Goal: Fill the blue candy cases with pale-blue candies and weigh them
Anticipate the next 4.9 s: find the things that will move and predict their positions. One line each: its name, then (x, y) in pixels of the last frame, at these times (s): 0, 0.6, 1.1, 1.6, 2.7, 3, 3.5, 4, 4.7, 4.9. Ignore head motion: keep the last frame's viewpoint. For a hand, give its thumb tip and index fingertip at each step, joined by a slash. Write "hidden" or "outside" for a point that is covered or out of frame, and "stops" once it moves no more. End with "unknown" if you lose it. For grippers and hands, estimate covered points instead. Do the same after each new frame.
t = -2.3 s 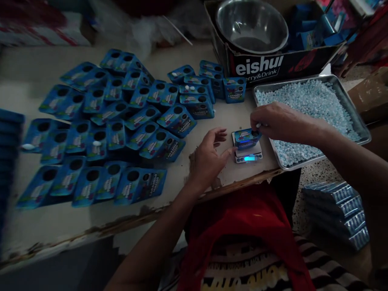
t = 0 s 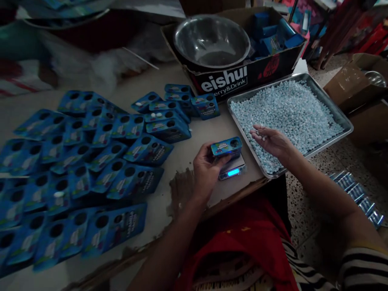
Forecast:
blue candy case: (227, 149) (227, 154) (227, 154) (227, 154) outside outside hidden hidden hidden hidden
blue candy case: (169, 130) (169, 130) (169, 130) (169, 130) (174, 128) (189, 135) (225, 152) (222, 154) stops
handful of pale-blue candies: (259, 133) (272, 132) (265, 135) (245, 137) hidden hidden hidden hidden hidden hidden
left hand: (232, 154)/(220, 144) (187, 177)/(182, 172) (187, 179)/(180, 172) (198, 172)/(191, 163) outside outside unknown
right hand: (255, 130)/(256, 124) (264, 123)/(264, 124) (255, 128)/(256, 126) (234, 134)/(237, 134) (191, 129)/(195, 131) unknown

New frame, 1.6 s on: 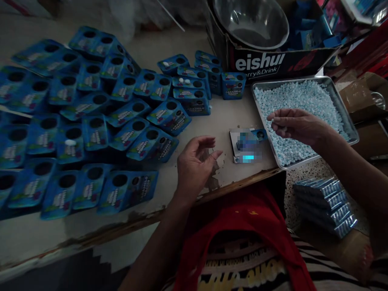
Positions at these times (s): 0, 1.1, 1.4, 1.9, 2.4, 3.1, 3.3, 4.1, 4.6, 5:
blue candy case: (252, 138) outside outside hidden hidden hidden hidden hidden hidden hidden
blue candy case: (192, 101) (201, 101) (216, 112) (250, 136) (250, 137) (250, 137) (250, 137) (253, 133) (280, 117) (252, 135)
right hand: (268, 120)/(270, 120) (216, 107)/(217, 110) unknown

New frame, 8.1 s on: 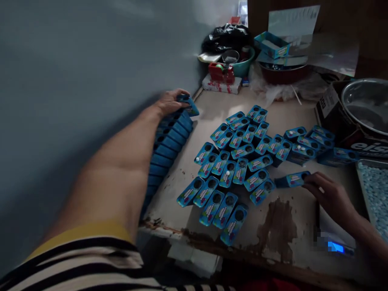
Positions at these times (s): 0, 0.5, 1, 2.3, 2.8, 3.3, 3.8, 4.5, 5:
blue candy case: (189, 105) (192, 113) (201, 120) hidden hidden hidden hidden hidden hidden
blue candy case: (294, 180) (325, 199) (365, 223) (357, 222) (357, 222) (357, 222) (357, 222) (384, 223) (381, 221)
group of blue candy cases: (235, 168) (235, 168) (235, 168) (251, 169) (270, 170) (270, 170) (270, 165) (275, 172) (275, 172)
left hand: (194, 103)/(189, 99) (202, 107)/(185, 107) (215, 106)/(211, 98) (248, 114)/(258, 121) unknown

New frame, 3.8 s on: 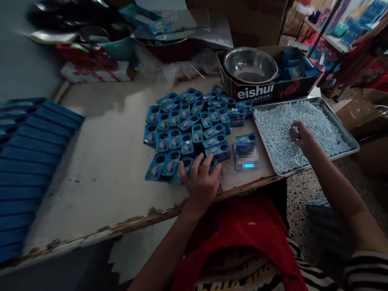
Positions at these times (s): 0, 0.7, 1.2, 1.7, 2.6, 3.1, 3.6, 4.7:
blue candy case: (246, 141) (263, 136) (259, 135) (246, 145) (246, 145) (247, 144) (262, 135) (261, 138)
handful of pale-blue candies: (295, 130) (284, 119) (294, 119) (276, 127) hidden hidden hidden hidden
left hand: (216, 171)/(221, 165) (261, 141)/(260, 132) (259, 141)/(257, 131) (235, 156)/(241, 133) (240, 158)/(233, 142) (248, 150)/(242, 140) (256, 140)/(265, 135) (254, 141)/(260, 135)
right hand: (289, 121)/(293, 127) (287, 98)/(282, 115) (296, 99)/(294, 115) (271, 129)/(275, 125) (248, 132)/(256, 135) (260, 122)/(265, 126) (269, 133)/(268, 135) (265, 137)/(265, 136)

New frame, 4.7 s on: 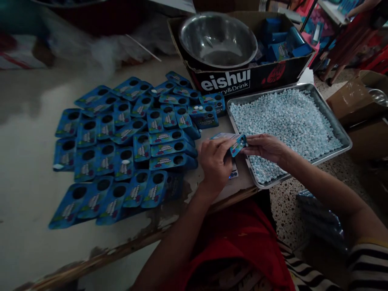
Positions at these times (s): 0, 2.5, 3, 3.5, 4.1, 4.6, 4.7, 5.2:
blue candy case: hidden (223, 139) (216, 154) (216, 154) (216, 154) (243, 144) (247, 143) (227, 150)
handful of pale-blue candies: hidden hidden hidden hidden (277, 132) (267, 124) (264, 129) (284, 124)
right hand: (243, 141)/(243, 140) (238, 150)/(242, 149) (246, 151)/(242, 139) (263, 137)/(267, 135) (278, 118)/(276, 127) (279, 89)/(268, 114) (276, 89)/(266, 115) (290, 100)/(288, 115)

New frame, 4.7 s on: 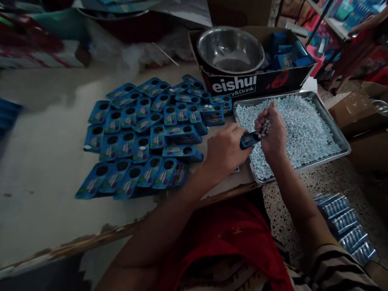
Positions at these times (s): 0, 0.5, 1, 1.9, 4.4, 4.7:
blue candy case: (249, 140) (230, 145) (221, 151) (221, 151) hidden hidden
handful of pale-blue candies: (265, 127) (285, 126) hidden hidden hidden hidden
left hand: (248, 144)/(247, 134) (230, 148)/(229, 139) (208, 158)/(204, 143) (199, 156)/(199, 137) unknown
right hand: (277, 92)/(267, 115) (291, 104)/(289, 118) (262, 131)/(265, 134) (232, 137)/(234, 135) (267, 156)/(267, 149) (268, 127)/(272, 136)

